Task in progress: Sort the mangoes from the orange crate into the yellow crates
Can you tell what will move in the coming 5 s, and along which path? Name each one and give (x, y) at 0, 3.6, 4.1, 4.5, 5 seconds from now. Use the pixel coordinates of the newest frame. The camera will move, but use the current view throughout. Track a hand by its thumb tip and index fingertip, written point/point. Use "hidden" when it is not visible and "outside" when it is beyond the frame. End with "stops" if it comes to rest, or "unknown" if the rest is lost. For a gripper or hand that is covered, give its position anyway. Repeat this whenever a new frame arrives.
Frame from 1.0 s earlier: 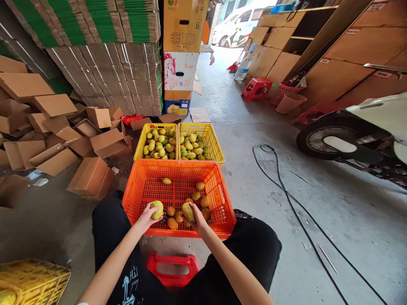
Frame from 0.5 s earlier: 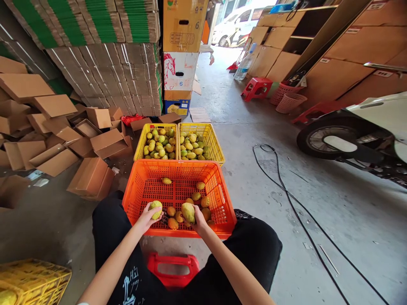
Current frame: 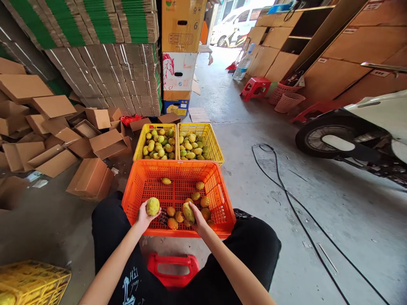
left hand: (149, 201)/(153, 199) (147, 199)/(155, 202) (151, 197)/(154, 197) (154, 198)/(156, 200) (159, 202)/(157, 202)

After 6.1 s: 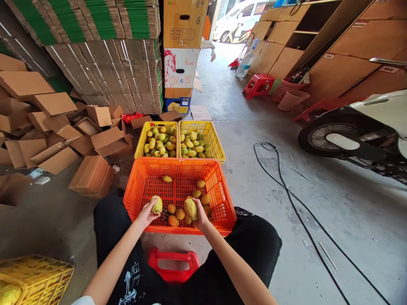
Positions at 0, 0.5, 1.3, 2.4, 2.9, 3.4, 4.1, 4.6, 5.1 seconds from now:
left hand: (159, 198)/(158, 200) (161, 203)/(159, 202) (159, 200)/(157, 199) (164, 204)/(161, 199) (156, 200)/(160, 200) (161, 201)/(158, 201) (156, 197)/(158, 198) (156, 196)/(154, 198) (153, 200)/(160, 200)

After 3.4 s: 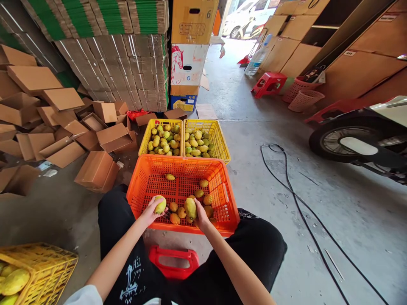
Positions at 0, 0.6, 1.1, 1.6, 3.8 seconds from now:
left hand: (164, 199)/(161, 198) (159, 194)/(161, 195) (159, 193)/(157, 195) (156, 197)/(163, 198) (165, 199)/(164, 198)

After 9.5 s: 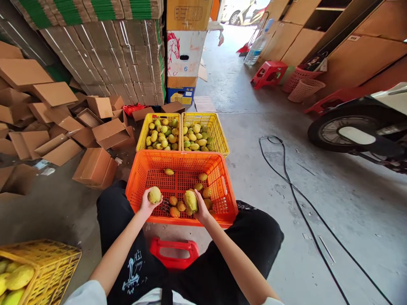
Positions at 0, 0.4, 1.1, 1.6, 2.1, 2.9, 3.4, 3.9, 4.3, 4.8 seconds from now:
left hand: (152, 189)/(156, 189) (160, 192)/(161, 192) (157, 190)/(159, 192) (160, 190)/(156, 192) (161, 191)/(156, 190) (155, 188)/(156, 190) (160, 191)/(156, 192) stops

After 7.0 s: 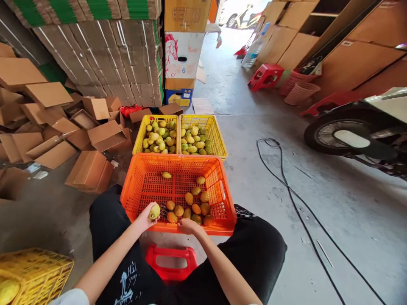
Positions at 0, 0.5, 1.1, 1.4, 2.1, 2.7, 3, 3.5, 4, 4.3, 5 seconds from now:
yellow-green mango: (155, 212) (197, 136) stops
greenish-yellow mango: (179, 211) (179, 211) (179, 211) (179, 211) (179, 211) (178, 208) (179, 208) (173, 205) (165, 185) (158, 175) (154, 231)
yellow mango: (196, 208) (196, 208) (196, 208) (196, 208) (196, 208) (191, 211) (189, 211) (188, 212) (184, 194) (188, 177) (181, 225)
left hand: (158, 202)/(158, 208) (184, 145)/(185, 147) (169, 216)/(168, 217) (168, 218)/(168, 219) (178, 211)/(178, 202) (181, 212)/(175, 205) (182, 211)/(177, 205) (177, 208)/(172, 203) (168, 185)/(164, 181) (160, 174)/(157, 170) (153, 226)/(154, 222)
right hand: (177, 220)/(178, 219) (181, 209)/(180, 207) (180, 217)/(180, 215) (191, 212)/(192, 214) (190, 211)/(192, 207) (185, 211)/(192, 208) (183, 212)/(192, 209) (183, 212)/(192, 211) (183, 192)/(187, 189) (187, 178)/(191, 171) (175, 223)/(182, 214)

